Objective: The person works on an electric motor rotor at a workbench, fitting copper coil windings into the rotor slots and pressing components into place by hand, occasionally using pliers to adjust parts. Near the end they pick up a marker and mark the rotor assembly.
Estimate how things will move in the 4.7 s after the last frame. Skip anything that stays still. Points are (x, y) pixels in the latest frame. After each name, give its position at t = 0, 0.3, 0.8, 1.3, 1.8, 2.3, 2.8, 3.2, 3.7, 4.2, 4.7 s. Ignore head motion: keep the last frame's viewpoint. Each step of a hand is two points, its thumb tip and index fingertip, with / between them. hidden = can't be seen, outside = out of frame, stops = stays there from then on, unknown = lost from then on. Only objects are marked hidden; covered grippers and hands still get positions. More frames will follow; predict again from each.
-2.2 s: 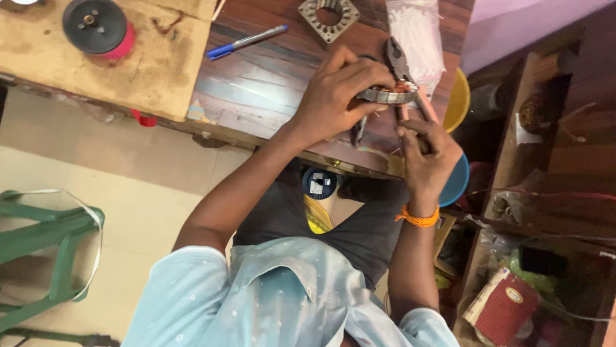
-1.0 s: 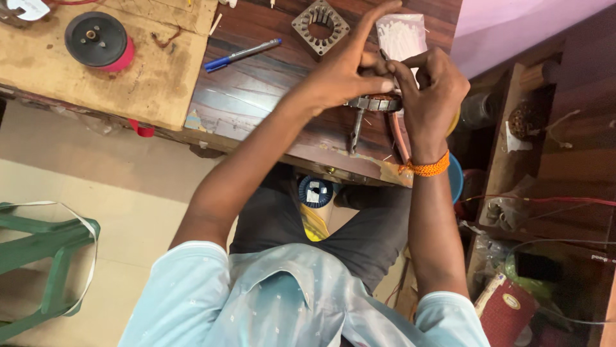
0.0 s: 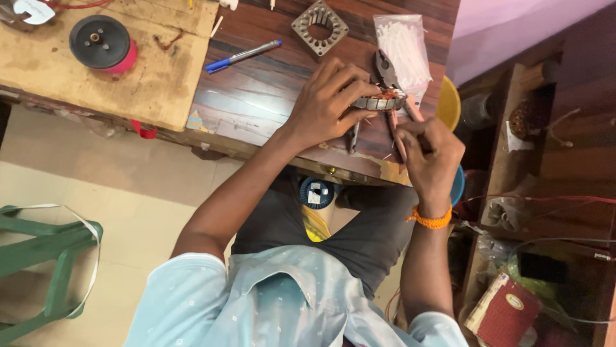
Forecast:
left hand: (372, 115)/(373, 90) (368, 114)/(373, 91) (400, 73)/(389, 1) (385, 88)/outside (369, 93)/(392, 39) (373, 117)/(393, 71) (363, 114)/(370, 88) (366, 114)/(374, 85) (388, 78)/outside (372, 96)/(397, 66) (371, 113)/(376, 88)
right hand: (403, 129)/(405, 128) (395, 85)/(410, 94) (403, 67)/(421, 74) (396, 76)/(409, 81) (373, 113)/(383, 114) (375, 129)/(375, 128) (405, 118)/(409, 111) (388, 75)/(395, 71) (389, 60)/(407, 58) (359, 124)/(376, 135) (411, 112)/(418, 113)

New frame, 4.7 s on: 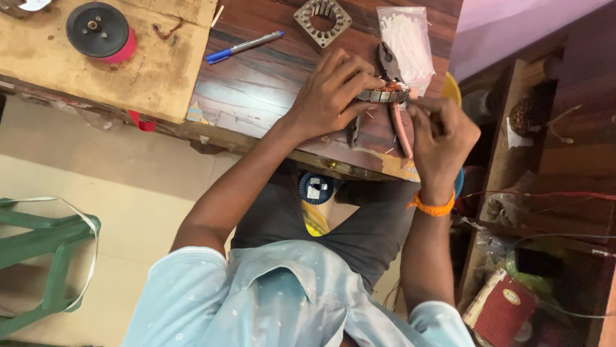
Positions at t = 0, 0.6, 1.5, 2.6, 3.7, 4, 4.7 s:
copper-wound motor rotor with shaft: (377, 94) (376, 95) (368, 91) (316, 82) (371, 106) (377, 100) (374, 100)
left hand: (372, 107)/(378, 81) (372, 109)/(378, 83) (389, 75)/(397, 0) (313, 93)/(305, 73) (357, 139)/(366, 110) (376, 119)/(379, 90) (370, 111)/(374, 87)
right hand: (413, 106)/(420, 108) (414, 78)/(419, 75) (396, 55)/(417, 60) (301, 116)/(309, 112) (343, 166)/(344, 161) (376, 145)/(381, 139) (407, 92)/(410, 90)

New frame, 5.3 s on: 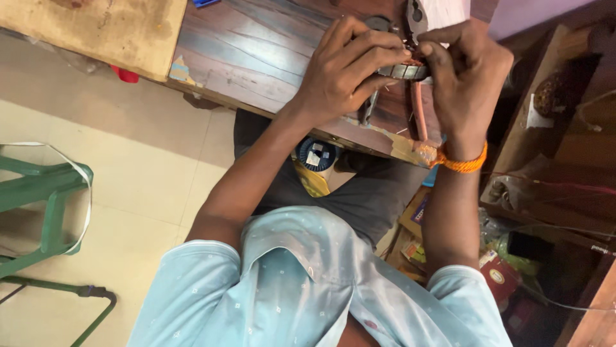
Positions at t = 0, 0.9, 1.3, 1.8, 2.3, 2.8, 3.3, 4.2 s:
copper-wound motor rotor with shaft: (395, 69) (389, 62) (395, 67) (391, 66) (385, 59) (392, 64) stops
left hand: (393, 80)/(401, 54) (392, 54)/(422, 12) (389, 86)/(404, 53) (397, 70)/(399, 0) (390, 52)/outside (388, 94)/(410, 48) (389, 85)/(393, 53) (380, 59)/(427, 12)
right hand: (433, 47)/(435, 48) (376, 90)/(384, 92) (423, 98)/(426, 96) (415, 35)/(432, 30) (386, 75)/(401, 76) (401, 108)/(403, 103) (419, 51)/(426, 46) (374, 97)/(382, 100)

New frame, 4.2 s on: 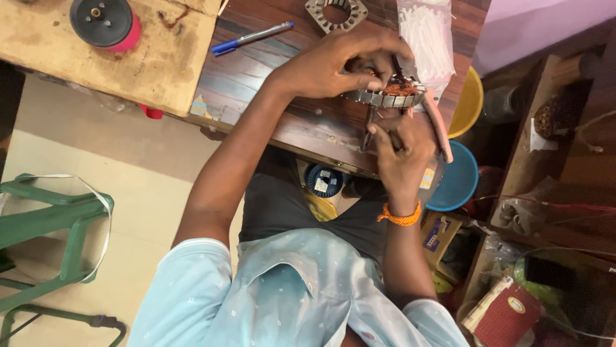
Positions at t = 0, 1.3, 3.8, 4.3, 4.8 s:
left hand: (376, 92)/(413, 51) (406, 80)/(398, 4) unknown
right hand: (373, 125)/(380, 127) (413, 68)/(426, 65) (483, 121)/(490, 119) (490, 121)/(495, 121) (415, 108)/(424, 108)

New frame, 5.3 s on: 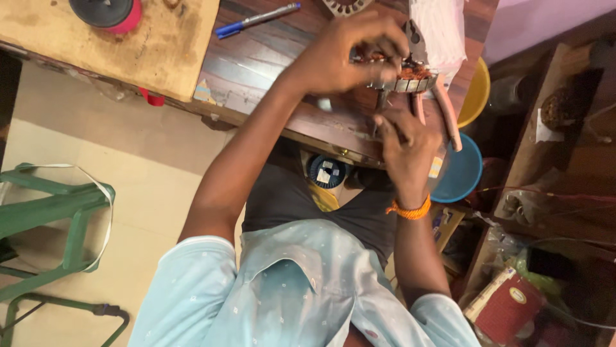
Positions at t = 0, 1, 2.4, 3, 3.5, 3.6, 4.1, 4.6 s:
copper-wound motor rotor with shaft: (397, 80) (396, 86) (399, 79) (400, 81) (394, 82) (388, 81) (365, 78) (384, 76)
left hand: (394, 85)/(406, 52) (399, 98)/(401, 60) (396, 84)/(411, 54) (396, 97)/(402, 67) (400, 89)/(399, 55) (399, 70)/(394, 33) (372, 64)/outside (375, 69)/outside
right hand: (382, 120)/(385, 117) (423, 63)/(429, 57) (387, 116)/(393, 117) (441, 88)/(456, 100) (426, 47)/(435, 45) (419, 52)/(425, 45) (395, 76)/(403, 78) (372, 100)/(377, 95)

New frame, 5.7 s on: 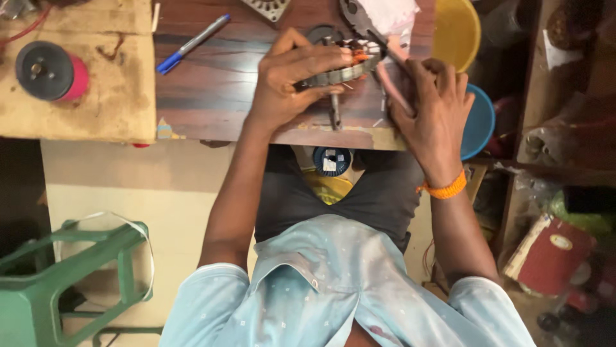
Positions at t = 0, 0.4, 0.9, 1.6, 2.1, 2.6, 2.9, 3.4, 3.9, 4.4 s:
copper-wound motor rotor with shaft: (342, 66) (347, 66) (349, 64) (352, 62) (355, 60) (349, 58) (353, 58) (354, 59) (357, 55) (353, 51)
pliers with pink handles: (381, 48) outside outside stops
left hand: (342, 95)/(346, 55) (351, 93)/(354, 56) (352, 87)/(348, 51) (354, 82)/(348, 53) (363, 50)/outside (343, 51)/(353, 7) (354, 68)/(362, 28) (359, 76)/(355, 47) (375, 27)/outside (354, 39)/outside
right hand: (393, 99)/(415, 60) (403, 59)/(404, 44) (412, 102)/(406, 112) (371, 12)/(379, 16) outside (357, 75)/(369, 75) (350, 105)/(359, 107) (391, 49)/(397, 51) (373, 10)/(400, 13) (366, 60)/(380, 65)

